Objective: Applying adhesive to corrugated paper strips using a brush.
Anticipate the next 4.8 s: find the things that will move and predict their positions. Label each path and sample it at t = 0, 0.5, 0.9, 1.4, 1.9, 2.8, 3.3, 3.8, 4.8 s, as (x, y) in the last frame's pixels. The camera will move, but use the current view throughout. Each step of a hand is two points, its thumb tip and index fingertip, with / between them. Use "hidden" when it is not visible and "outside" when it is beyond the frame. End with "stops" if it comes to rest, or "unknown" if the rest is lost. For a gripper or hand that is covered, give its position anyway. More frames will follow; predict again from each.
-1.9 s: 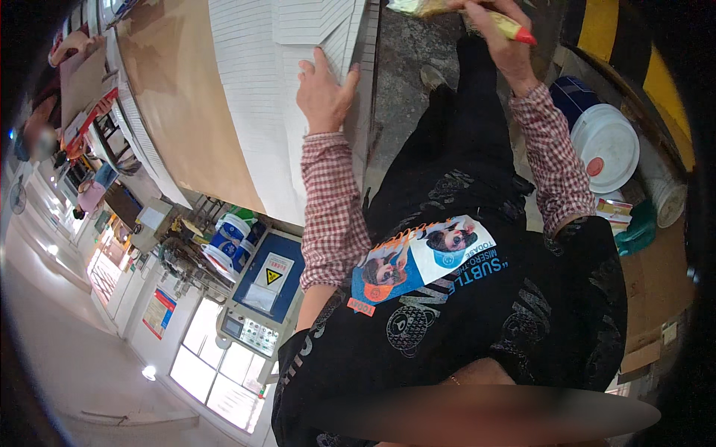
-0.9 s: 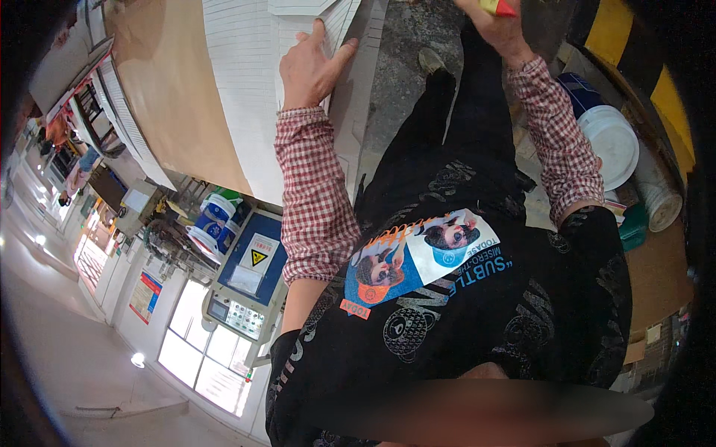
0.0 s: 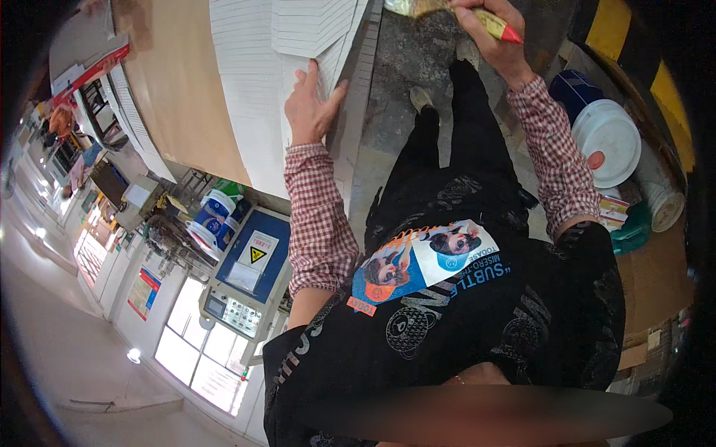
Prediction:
wide brush with yellow, red-tipped handle: (453, 9) (444, 23) (436, 55) (448, 45) (438, 70) hidden hidden hidden hidden
left hand: (346, 85)/(309, 60) (348, 73)/(314, 51) (368, 66)/(319, 43) (363, 96)/(316, 70) (357, 90)/(321, 64) (254, 10)/(224, 34) unknown
right hand: (462, 8)/(461, 9) (446, 24)/(448, 23) (458, 66)/(454, 62) (480, 60)/(474, 55) (446, 69)/(445, 67) unknown

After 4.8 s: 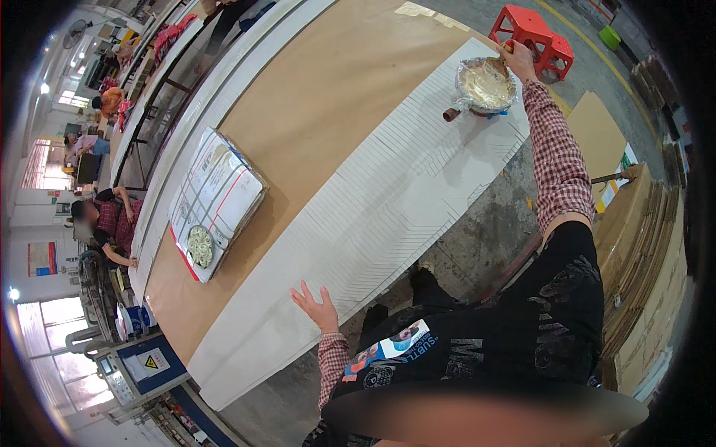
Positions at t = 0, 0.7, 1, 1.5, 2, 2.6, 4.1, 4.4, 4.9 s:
wide brush with yellow, red-tipped handle: (498, 56) (484, 73) (406, 114) (280, 198) (203, 325) (301, 420) (299, 425) (295, 424) (292, 423)
left hand: (323, 288)/(301, 281) (333, 298)/(314, 291) (326, 318)/(313, 313) (293, 379)/(283, 381) (236, 389)/(230, 384) (291, 407)/(275, 391) (265, 399)/(256, 385) (260, 401)/(254, 386) (257, 402)/(254, 387)
right hand: (494, 45)/(502, 45) (504, 83)/(495, 70) (576, 83)/(564, 74) (300, 194)/(298, 195) (201, 323)/(204, 328) (317, 435)/(308, 429) (305, 429)/(303, 425) (300, 426)/(298, 423) (298, 425)/(296, 423)

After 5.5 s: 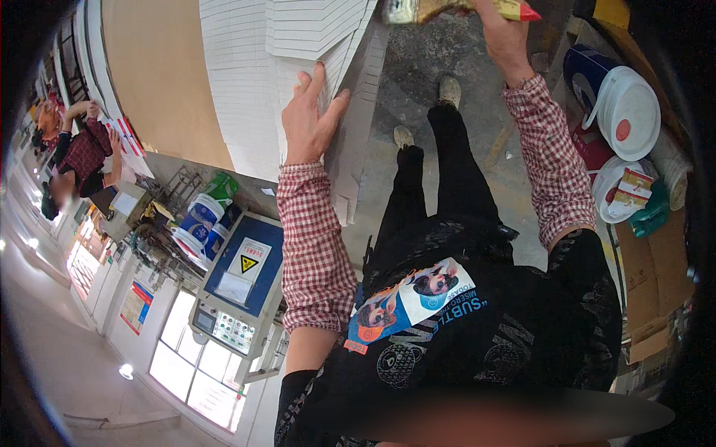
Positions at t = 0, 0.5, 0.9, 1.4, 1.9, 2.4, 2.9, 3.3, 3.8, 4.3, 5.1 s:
wide brush with yellow, red-tipped handle: (456, 6) (447, 38) (460, 3) (480, 51) (458, 41) (451, 54) (470, 81) (466, 75) (459, 86) (464, 120) (442, 129)
left hand: (346, 95)/(317, 64) (353, 86)/(321, 57) (362, 81)/(328, 51) (394, 101)/(330, 80) (361, 119)/(328, 90) (362, 117)/(329, 88) (385, 128)/(332, 113) (366, 136)/(333, 110) (372, 132)/(335, 106) (387, 141)/(335, 126) (363, 151)/(333, 123)
right hand: outside/(465, 0) (456, 17)/(456, 31) outside (498, 39)/(485, 43) (466, 28)/(460, 38) (460, 40)/(455, 49) (483, 70)/(471, 73) (474, 58)/(467, 65) (463, 81)/(459, 84) (471, 111)/(465, 112) (447, 123)/(444, 123)

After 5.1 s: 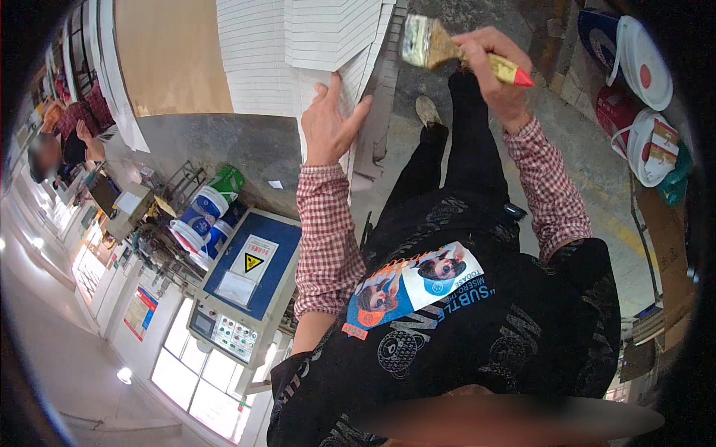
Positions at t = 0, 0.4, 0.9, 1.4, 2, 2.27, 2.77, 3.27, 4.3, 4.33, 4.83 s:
wide brush with yellow, red-tipped handle: (462, 51) (462, 80) (470, 94) (458, 87) (478, 135) (473, 135) (456, 123) (449, 142) (442, 108) (440, 107) (446, 104)
left hand: (369, 100)/(333, 74) (387, 93)/(337, 66) (385, 119)/(341, 90) (374, 121)/(345, 88) (400, 114)/(352, 90) (396, 125)/(356, 97) (378, 134)/(357, 97) (378, 127)/(354, 92) (381, 116)/(357, 80) (381, 115)/(357, 79) (384, 114)/(360, 75)
right hand: (467, 42)/(464, 44) (473, 72)/(466, 72) (481, 85)/(475, 85) (469, 80)/(459, 76) (490, 133)/(482, 130) (485, 132)/(479, 131) (468, 119)/(465, 120) (452, 135)/(449, 133) (449, 98)/(446, 104) (446, 95)/(444, 101) (454, 87)/(450, 93)

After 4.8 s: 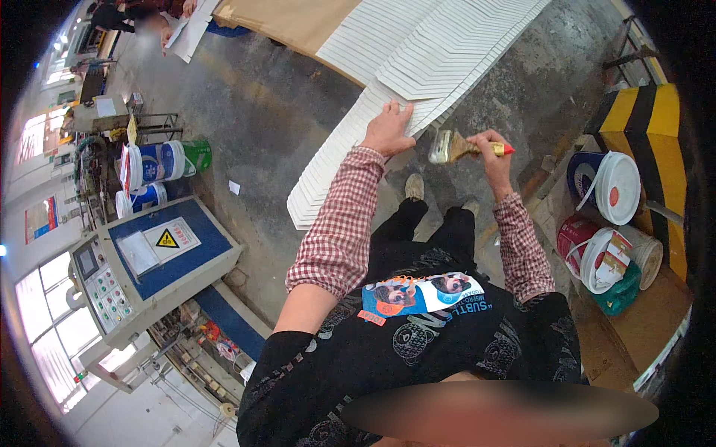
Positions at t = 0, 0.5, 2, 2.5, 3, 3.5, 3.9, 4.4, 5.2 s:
wide brush with yellow, red-tipped handle: (470, 146) (466, 143) (611, 65) (613, 19) hidden hidden hidden hidden hidden
left hand: (409, 141)/(409, 103) (408, 138)/(403, 102) (501, 31)/(476, 8) outside outside outside unknown
right hand: (483, 134)/(476, 139) (476, 131)/(471, 134) (634, 77)/(620, 73) unknown

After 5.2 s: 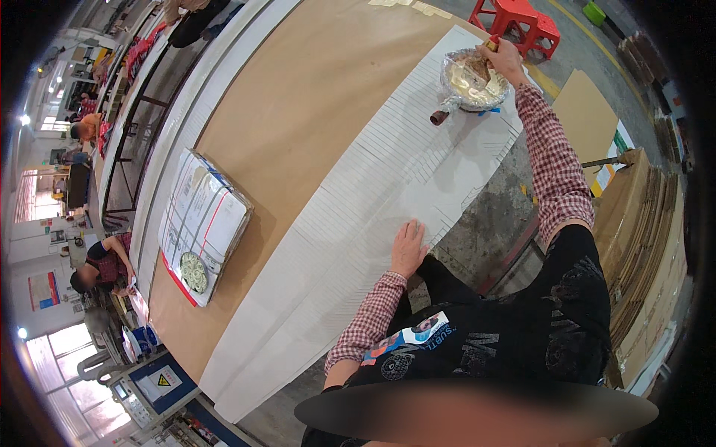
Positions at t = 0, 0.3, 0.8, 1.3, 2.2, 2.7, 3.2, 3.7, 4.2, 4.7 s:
wide brush with yellow, red-tipped handle: (483, 61) (485, 55) (493, 151) (482, 262) (451, 267) (452, 264) (463, 248) (475, 237) (476, 239) (471, 255)
left hand: (426, 245)/(421, 224) (420, 250)/(415, 229) (428, 253)/(423, 227) (417, 248)/(417, 228) (407, 244)/(411, 231) (405, 245)/(409, 232) (404, 243)/(411, 231) (404, 244)/(410, 231) (404, 244)/(408, 231) (399, 268)/(392, 243)
right hand: (475, 45)/(487, 48) (477, 39)/(488, 38) (509, 58)/(518, 64) (501, 260)/(495, 259) (459, 262)/(454, 264) (462, 254)/(458, 256) (475, 243)/(471, 244) (484, 233)/(479, 235) (488, 237)/(482, 238) (481, 254)/(476, 253)

